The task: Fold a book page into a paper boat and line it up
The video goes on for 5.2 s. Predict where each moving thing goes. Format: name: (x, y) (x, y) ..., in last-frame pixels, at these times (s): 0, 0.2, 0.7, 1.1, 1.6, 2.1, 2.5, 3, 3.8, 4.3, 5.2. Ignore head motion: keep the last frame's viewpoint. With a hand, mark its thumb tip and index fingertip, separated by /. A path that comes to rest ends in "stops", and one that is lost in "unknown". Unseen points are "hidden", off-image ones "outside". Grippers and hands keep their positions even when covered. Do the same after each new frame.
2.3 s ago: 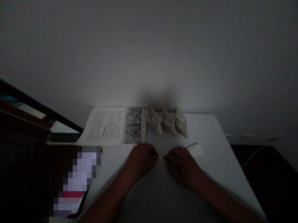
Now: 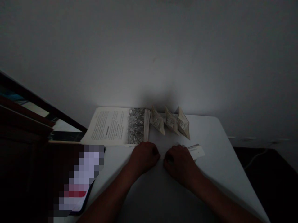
folded book page: (162, 158) (163, 158) (168, 158) (179, 159) (177, 174) (171, 183) (169, 185) (168, 185) (169, 186) (168, 186) (167, 192)
left hand: (158, 156)/(157, 156) (158, 155)/(157, 156) (163, 162)/(161, 157) (163, 162)/(161, 159) (173, 167)/(171, 159) (173, 156)/(172, 163) (173, 156)/(171, 162) (173, 157)/(171, 164) (174, 159)/(172, 165) (174, 158)/(171, 167) (176, 163)/(174, 171)
right hand: (166, 160)/(167, 160) (171, 163)/(167, 161) (178, 163)/(172, 161) (195, 144)/(195, 140) (187, 155)/(187, 154) (184, 152)/(179, 152) (178, 161)/(174, 158) (177, 161)/(173, 159) (176, 163)/(178, 163) (176, 162)/(179, 163) (177, 157)/(181, 168)

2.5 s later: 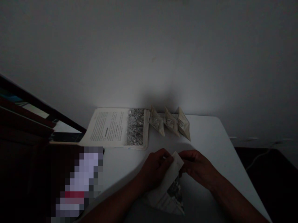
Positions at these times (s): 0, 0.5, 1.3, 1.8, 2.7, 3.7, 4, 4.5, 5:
folded book page: (169, 188) (168, 189) (169, 189) (168, 190) (167, 196) (167, 194) (167, 193) (166, 190) (165, 188)
left hand: (173, 158)/(171, 165) (173, 159)/(171, 166) (174, 162)/(172, 167) (174, 160)/(171, 169) (176, 166)/(174, 174) (173, 161)/(169, 170) (172, 160)/(169, 168) (172, 158)/(168, 166) (171, 157)/(167, 165)
right hand: (179, 163)/(174, 160) (177, 163)/(173, 161) (177, 165)/(179, 165) (176, 164)/(180, 165) (177, 159)/(181, 170) (175, 167)/(182, 177) (175, 169)/(183, 180) (174, 170)/(177, 178) (173, 171)/(180, 180)

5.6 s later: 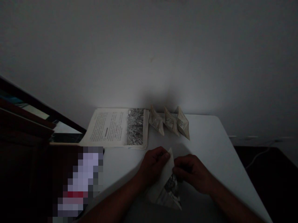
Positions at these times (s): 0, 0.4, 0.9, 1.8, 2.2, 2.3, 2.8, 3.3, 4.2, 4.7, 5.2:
folded book page: (165, 185) (164, 183) (164, 181) (165, 168) (167, 167) (168, 166) (171, 161) (172, 161) (174, 168) (174, 171) (174, 172)
left hand: (170, 154)/(166, 163) (168, 152)/(165, 161) (167, 151)/(164, 159) (156, 143)/(154, 152) (155, 144)/(158, 148) (156, 146)/(161, 147) (161, 151)/(163, 155) (163, 152)/(162, 156) (174, 166)/(170, 152) (175, 168)/(170, 151) (173, 165)/(169, 150)
right hand: (172, 170)/(179, 178) (171, 175)/(178, 182) (172, 178)/(178, 184) (178, 164)/(178, 165) (180, 158)/(178, 157) (181, 157)/(178, 155) (185, 153)/(182, 150) (184, 153)/(182, 148) (181, 151)/(175, 153) (178, 153)/(171, 159) (180, 154)/(173, 153)

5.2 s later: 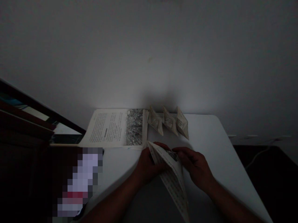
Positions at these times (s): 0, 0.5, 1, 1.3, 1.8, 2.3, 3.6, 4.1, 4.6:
folded book page: (173, 172) (176, 173) (175, 171) (171, 163) (175, 163) (170, 163) (162, 161) (165, 162) (164, 162)
left hand: (172, 166)/(168, 150) (173, 165)/(168, 151) (171, 163)/(166, 149) (166, 161)/(163, 142) (160, 158)/(164, 155) (156, 169)/(161, 167) (165, 192)/(162, 171) (167, 194)/(165, 172) (165, 193)/(165, 170)
right hand: (178, 154)/(172, 153) (182, 160)/(169, 151) (181, 153)/(173, 150) (177, 151)/(178, 146) (178, 150)/(175, 144) (187, 174)/(181, 170) (173, 191)/(169, 173) (176, 189)/(168, 172) (174, 187)/(167, 169)

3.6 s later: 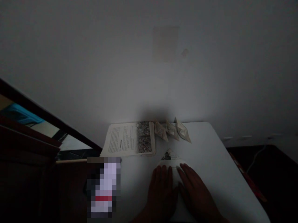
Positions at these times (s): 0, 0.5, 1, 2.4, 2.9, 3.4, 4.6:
folded book page: (170, 162) (173, 163) (172, 163) (172, 164) (173, 165) (173, 163) (172, 170)
left hand: (176, 186)/(172, 170) (178, 188)/(174, 170) (176, 187)/(174, 169) (176, 188)/(175, 175) (178, 188)/(174, 171) (175, 185)/(173, 169) (177, 181)/(164, 164)
right hand: (182, 186)/(178, 171) (184, 183)/(176, 171) (183, 182)/(175, 168) (184, 184)/(177, 173) (183, 184)/(175, 170) (182, 181)/(176, 167) (186, 188)/(178, 183)

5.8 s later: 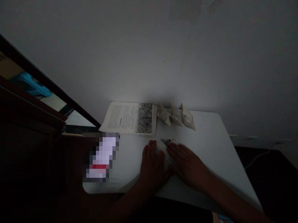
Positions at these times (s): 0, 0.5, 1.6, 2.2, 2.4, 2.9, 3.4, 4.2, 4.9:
folded book page: (165, 151) (168, 153) (171, 154) (172, 155) (172, 156) (172, 155) (173, 156) (173, 156) (176, 146)
left hand: (170, 166)/(163, 154) (173, 165)/(163, 155) (175, 171)/(165, 156) (176, 171)/(168, 155) (176, 171)/(169, 155) (176, 171)/(169, 155) (165, 165)/(168, 155) (165, 165)/(168, 156) (156, 160)/(158, 147)
right hand: (171, 167)/(165, 150) (176, 155)/(171, 143) (177, 144)/(177, 140) (175, 147)/(173, 141) (176, 146)/(173, 141) (185, 143)/(180, 138) (185, 146)/(176, 143) (183, 145)/(180, 145) (189, 146)/(187, 145)

